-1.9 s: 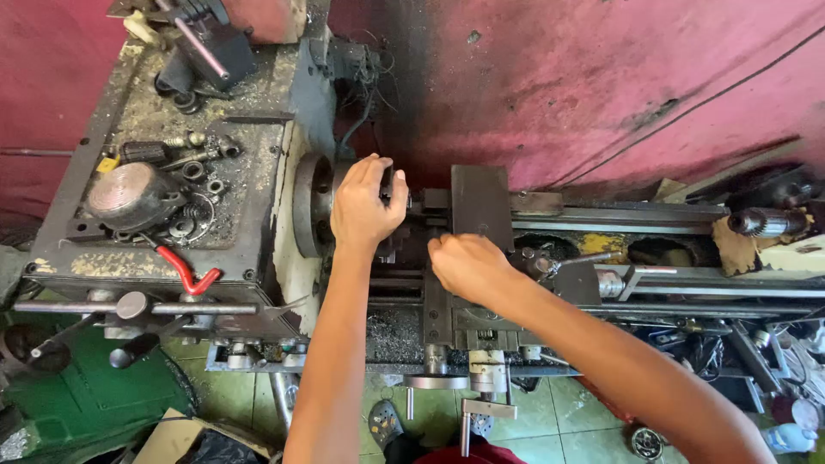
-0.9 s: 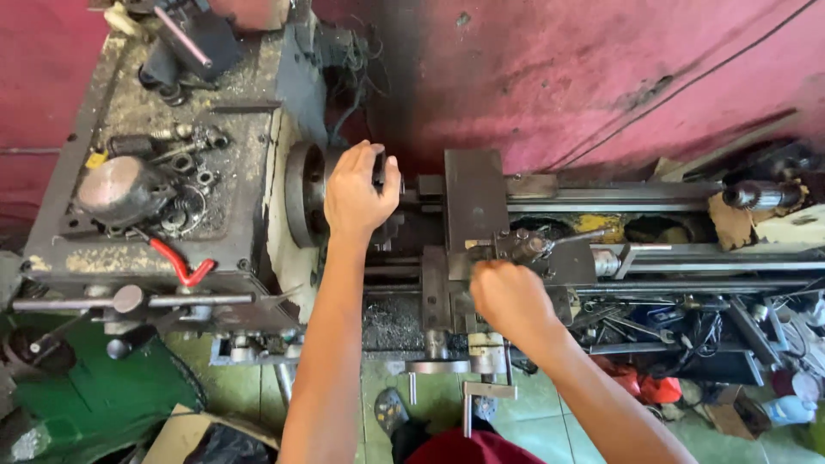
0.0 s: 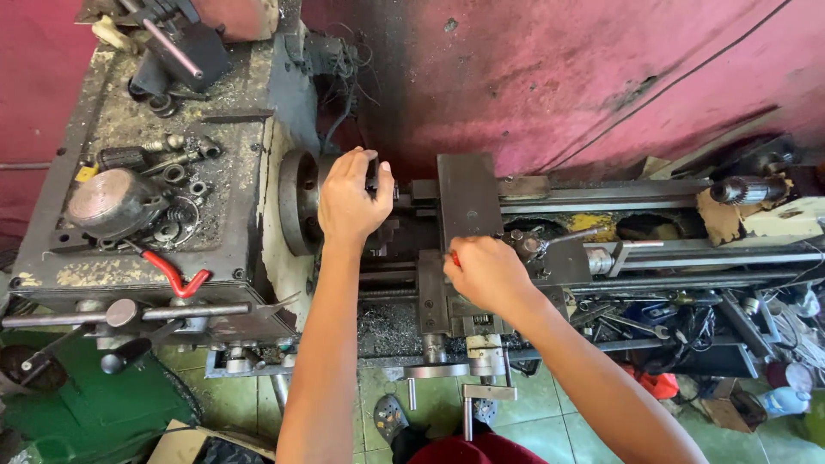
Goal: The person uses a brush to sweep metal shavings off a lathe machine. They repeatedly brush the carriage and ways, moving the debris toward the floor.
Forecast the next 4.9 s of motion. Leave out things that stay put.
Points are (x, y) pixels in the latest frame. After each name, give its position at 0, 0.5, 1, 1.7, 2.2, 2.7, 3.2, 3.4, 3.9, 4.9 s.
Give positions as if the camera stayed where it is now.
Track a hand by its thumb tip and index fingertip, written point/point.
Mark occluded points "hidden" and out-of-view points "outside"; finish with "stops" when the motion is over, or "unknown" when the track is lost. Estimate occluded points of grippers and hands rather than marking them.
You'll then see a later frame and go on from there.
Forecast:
red-handled paintbrush: (454, 262) (446, 248) (442, 220) (408, 234) (435, 250) (468, 316) (485, 302) (488, 315) (549, 330) (556, 342)
right hand: (451, 259)/(463, 270) (437, 248)/(438, 261) (437, 225)/(444, 233) (414, 250)/(422, 255) (435, 249)/(441, 248) (455, 318)/(468, 319) (476, 327)/(474, 304) (480, 340)/(480, 321) (540, 357)/(536, 333) (546, 358)/(556, 325)

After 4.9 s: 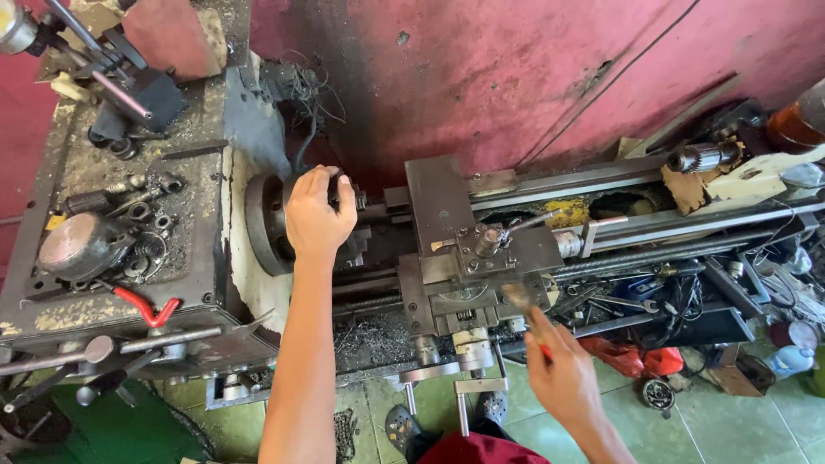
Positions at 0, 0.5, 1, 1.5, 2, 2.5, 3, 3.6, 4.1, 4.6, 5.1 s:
red-handled paintbrush: (534, 325) (548, 328) (524, 305) (574, 276) (558, 244) (563, 238) (550, 241) (595, 268) (600, 266) (563, 299) (560, 307)
right hand: (525, 341)/(533, 308) (547, 340)/(543, 317) (533, 309)/(515, 304) (587, 268)/(576, 268) (568, 224)/(562, 247) (579, 213)/(578, 242) (556, 239)/(550, 243) (591, 264)/(594, 276) (595, 252)/(601, 281) (558, 289)/(566, 309) (554, 295)/(563, 324)

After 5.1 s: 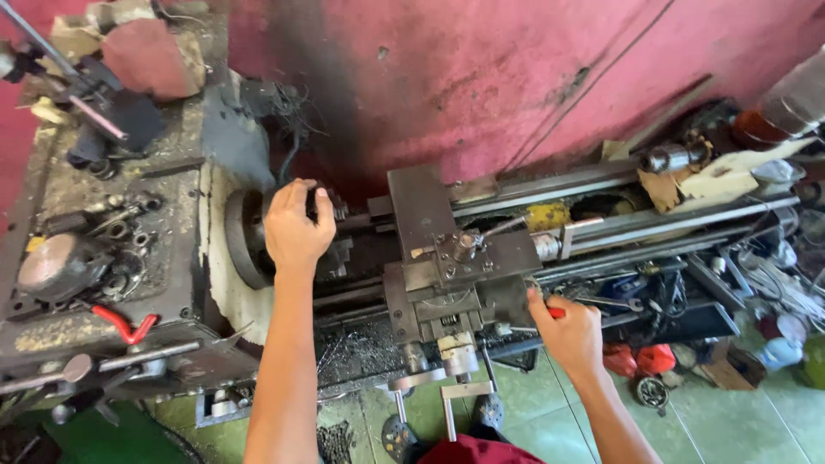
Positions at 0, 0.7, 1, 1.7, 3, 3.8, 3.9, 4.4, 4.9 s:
red-handled paintbrush: (540, 308) (535, 306) (531, 331) (532, 300) (500, 315) (508, 320) (513, 310) (556, 299) (537, 324)
right hand: (534, 297)/(544, 325) (531, 310)/(531, 307) (527, 332)/(541, 349) (532, 310)/(533, 300) (517, 317)/(501, 312) (521, 326)/(510, 319) (527, 313)/(518, 309) (560, 299)/(553, 293) (542, 325)/(532, 319)

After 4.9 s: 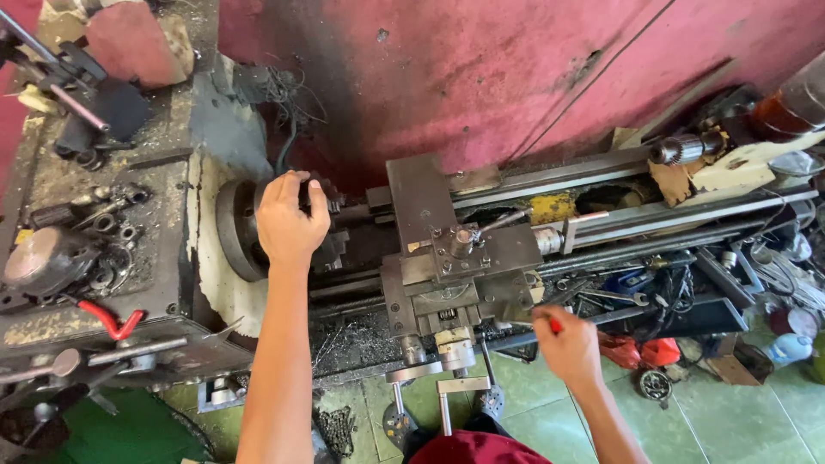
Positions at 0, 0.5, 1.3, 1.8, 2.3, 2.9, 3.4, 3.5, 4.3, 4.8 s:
red-handled paintbrush: (536, 318) (556, 310) (437, 318) (434, 310) (394, 313) (397, 298) (383, 219) (381, 220) (364, 231) (404, 213)
right hand: (541, 320)/(532, 313) (557, 308)/(554, 303) (444, 326)/(441, 319) (433, 313)/(433, 310) (393, 321)/(389, 290) (398, 311)/(390, 285) (389, 217)/(398, 216) (394, 224)/(401, 225) (361, 208)/(367, 220) (394, 195)/(401, 202)

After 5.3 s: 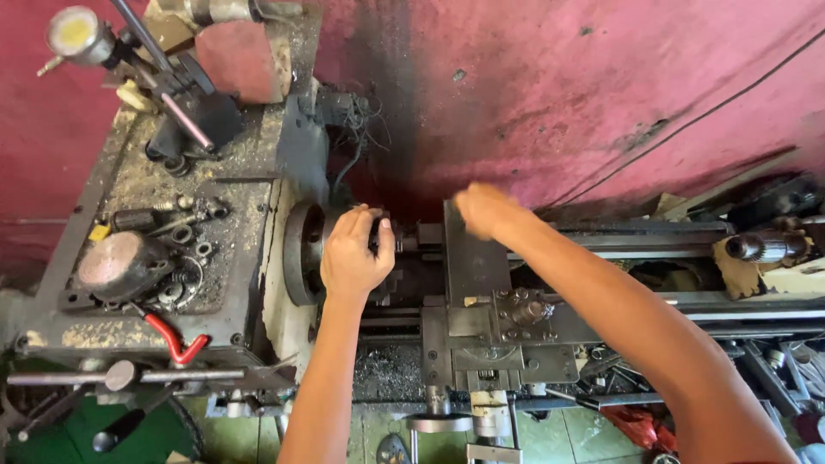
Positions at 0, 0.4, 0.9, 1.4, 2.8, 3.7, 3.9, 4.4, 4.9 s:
red-handled paintbrush: (464, 221) (469, 188) (458, 266) (475, 203) (484, 222) (496, 186) (476, 261) (476, 204) (469, 180)
right hand: (476, 227)/(468, 223) (487, 197)/(480, 191) (462, 260)/(453, 264) (488, 211)/(487, 209) (489, 228)/(487, 226) (508, 187)/(504, 178) (485, 253)/(475, 258) (484, 203)/(474, 195) (480, 184)/(480, 179)

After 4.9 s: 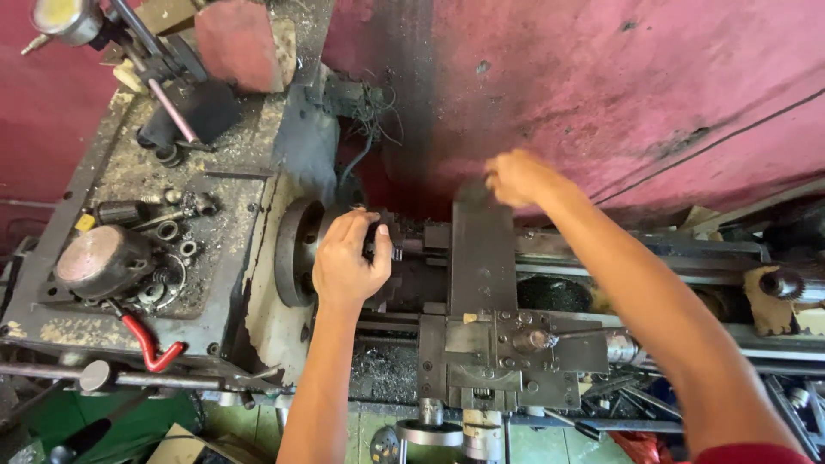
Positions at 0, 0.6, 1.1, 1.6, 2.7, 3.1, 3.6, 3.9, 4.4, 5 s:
red-handled paintbrush: (482, 186) (513, 212) (500, 194) (482, 259) (520, 221) (534, 220) (537, 213) (541, 221) (542, 218) (551, 238)
right hand: (492, 192)/(494, 185) (519, 202)/(512, 198) (507, 187)/(501, 186) (486, 256)/(473, 254) (532, 220)/(529, 220) (550, 228)/(544, 222) (557, 222)/(556, 216) (554, 214)/(543, 219) (552, 213)/(548, 214) (562, 232)/(559, 233)

